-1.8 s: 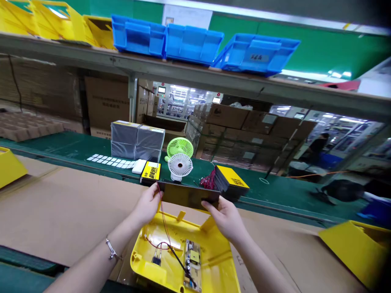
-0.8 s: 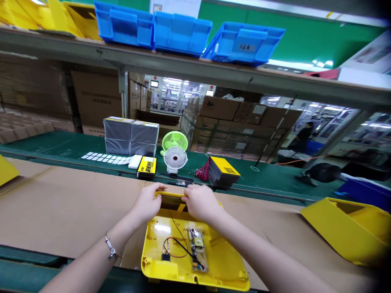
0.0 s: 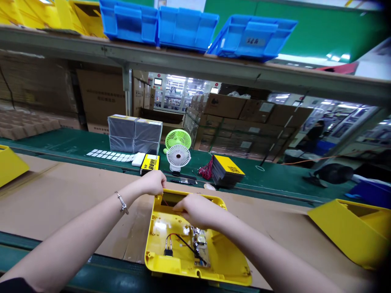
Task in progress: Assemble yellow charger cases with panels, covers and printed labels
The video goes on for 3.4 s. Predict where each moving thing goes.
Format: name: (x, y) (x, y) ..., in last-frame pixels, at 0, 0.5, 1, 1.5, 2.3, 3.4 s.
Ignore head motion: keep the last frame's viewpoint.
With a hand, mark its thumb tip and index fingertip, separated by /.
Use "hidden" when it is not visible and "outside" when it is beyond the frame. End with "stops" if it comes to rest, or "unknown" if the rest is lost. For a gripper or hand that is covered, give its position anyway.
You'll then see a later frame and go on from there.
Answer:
yellow charger case: (195, 240) (197, 246) (183, 215) (186, 214) (185, 214) (184, 208)
yellow QR code panel with wires: (176, 199) (186, 200) (186, 200) (185, 203) (186, 202) (187, 196)
yellow and black printed label: hidden hidden hidden hidden (151, 161) (188, 253)
left hand: (159, 193)/(162, 192) (158, 193)/(165, 194) (151, 215)/(169, 200) (170, 181)/(167, 180) (153, 174)/(152, 168) (197, 232)/(193, 208)
right hand: (185, 211)/(176, 214) (212, 200)/(209, 201) (210, 225)/(211, 224) (198, 191)/(199, 185) (203, 183)/(199, 187) (196, 221)/(196, 225)

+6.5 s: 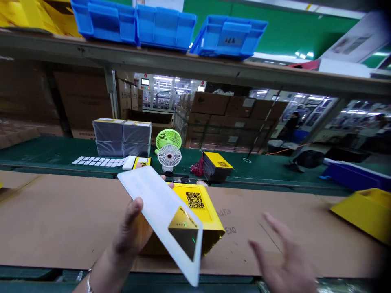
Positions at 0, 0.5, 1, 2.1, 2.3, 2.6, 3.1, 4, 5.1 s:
yellow charger case: (192, 218) (192, 218) (192, 218) (192, 218) (192, 218) (192, 218) (178, 219) (246, 205) (312, 186)
yellow and black printed label: (164, 220) (186, 202) (182, 201) (175, 202) (176, 203) (176, 203) (178, 204) hidden hidden
left hand: (134, 192)/(148, 172) (174, 228)/(180, 186) (181, 228)/(177, 192) (176, 220)/(173, 187) (165, 214)/(164, 184) (184, 220)/(179, 186) (131, 223)/(137, 205) (177, 208)/(183, 205) (180, 210)/(181, 211)
right hand: (242, 243)/(253, 219) (217, 203)/(217, 182) (210, 216)/(206, 200) (183, 214)/(180, 187) (193, 206)/(195, 184) (177, 213)/(176, 187) (210, 244)/(203, 218) (227, 226)/(221, 215) (215, 165)/(227, 164)

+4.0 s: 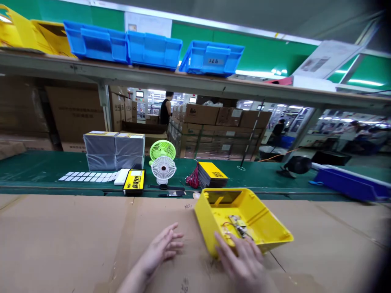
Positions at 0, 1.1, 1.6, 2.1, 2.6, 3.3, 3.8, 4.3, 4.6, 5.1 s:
yellow charger case: (241, 221) (302, 201) stops
yellow QR code panel with wires: (213, 170) (208, 167) (207, 165) (207, 164) (209, 164) (191, 168) (239, 141) (288, 127) (188, 216) (146, 266)
left hand: (170, 228)/(177, 224) (173, 231)/(176, 230) (174, 233)/(177, 231) (176, 234)/(176, 232) (176, 236)/(177, 232) (175, 234)/(176, 231) (174, 235)/(175, 231) (173, 235)/(174, 231) (177, 253)/(179, 234) (139, 234)/(156, 227)
right hand: (225, 246)/(217, 234) (209, 175)/(221, 174) (210, 174)/(221, 170) (209, 174)/(220, 168) (210, 174)/(220, 166) (203, 185)/(209, 166) (245, 170)/(267, 148) (274, 173)/(334, 139) (211, 236)/(218, 199) (168, 254)/(173, 225)

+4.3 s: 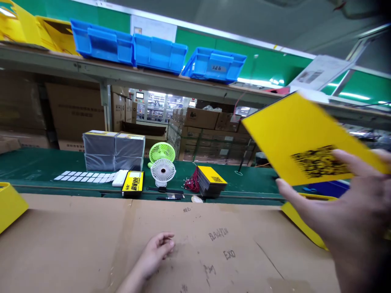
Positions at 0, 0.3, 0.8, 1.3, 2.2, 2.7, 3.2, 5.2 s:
yellow QR code panel with wires: (309, 140) (198, 211) (151, 262) (157, 269) (152, 264) (157, 267) (160, 266) (175, 207)
left hand: (173, 240)/(174, 236) (178, 260)/(179, 239) (139, 238)/(157, 231) (144, 250)/(160, 244) (124, 231)/(161, 230) (129, 229)/(164, 229) (136, 231)/(163, 233) unknown
right hand: (279, 181)/(338, 151) (215, 242)/(221, 205) (168, 260)/(173, 230) (164, 229)/(162, 219) (187, 259)/(186, 263) unknown

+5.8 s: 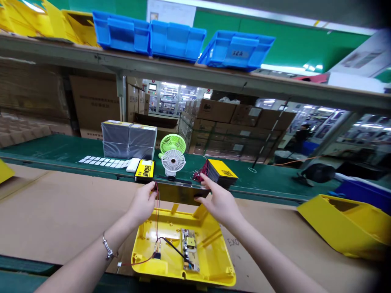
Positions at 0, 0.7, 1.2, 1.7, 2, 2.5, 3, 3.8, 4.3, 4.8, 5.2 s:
yellow QR code panel with wires: (181, 194) (173, 204) (166, 203) (177, 208) (183, 208) (181, 201) (181, 205) (184, 204) (184, 206) (190, 209) (175, 208)
yellow charger case: (183, 246) (192, 251) (191, 251) (193, 249) (195, 254) (178, 223) (180, 222) (182, 217) (182, 221) (194, 226) (173, 224)
yellow and black printed label: (145, 168) (145, 168) (145, 168) (145, 168) (145, 168) (145, 168) (145, 168) (147, 167) (151, 150) (160, 258) (175, 282)
left hand: (158, 191)/(163, 191) (160, 200)/(169, 192) (160, 200)/(161, 201) (163, 199)/(160, 198) (157, 200)/(161, 200) (142, 214)/(159, 208) (166, 191)/(164, 181) (146, 182)/(146, 173) (138, 157)/(137, 152) (174, 213)/(174, 185) (187, 241)/(185, 214)
right hand: (198, 196)/(197, 180) (181, 201)/(186, 202) (165, 214)/(166, 216) (184, 218)/(191, 226) (206, 203)/(203, 202) (213, 226)/(207, 225) (192, 208)/(198, 185) (191, 186)/(192, 194) (192, 186)/(193, 196) (201, 189)/(198, 191) (189, 225)/(188, 226)

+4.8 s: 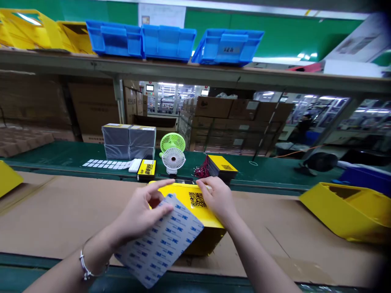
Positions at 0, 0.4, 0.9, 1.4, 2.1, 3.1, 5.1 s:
yellow QR code panel with wires: (188, 201) (170, 197) stops
yellow charger case: (192, 216) (169, 212) stops
yellow and black printed label: (160, 242) (173, 260) (181, 244) (180, 233) (186, 238) (189, 240) (151, 204)
left hand: (172, 204)/(172, 180) (185, 228)/(184, 206) (174, 214)/(199, 218) (180, 231)/(191, 209) (187, 232)/(204, 232) (186, 231)/(204, 226) (133, 184)/(155, 171)
right hand: (198, 183)/(197, 185) (187, 213)/(185, 215) (195, 206)/(191, 207) (193, 202)/(190, 195) (196, 207)/(198, 207) (200, 205)/(203, 208) unknown

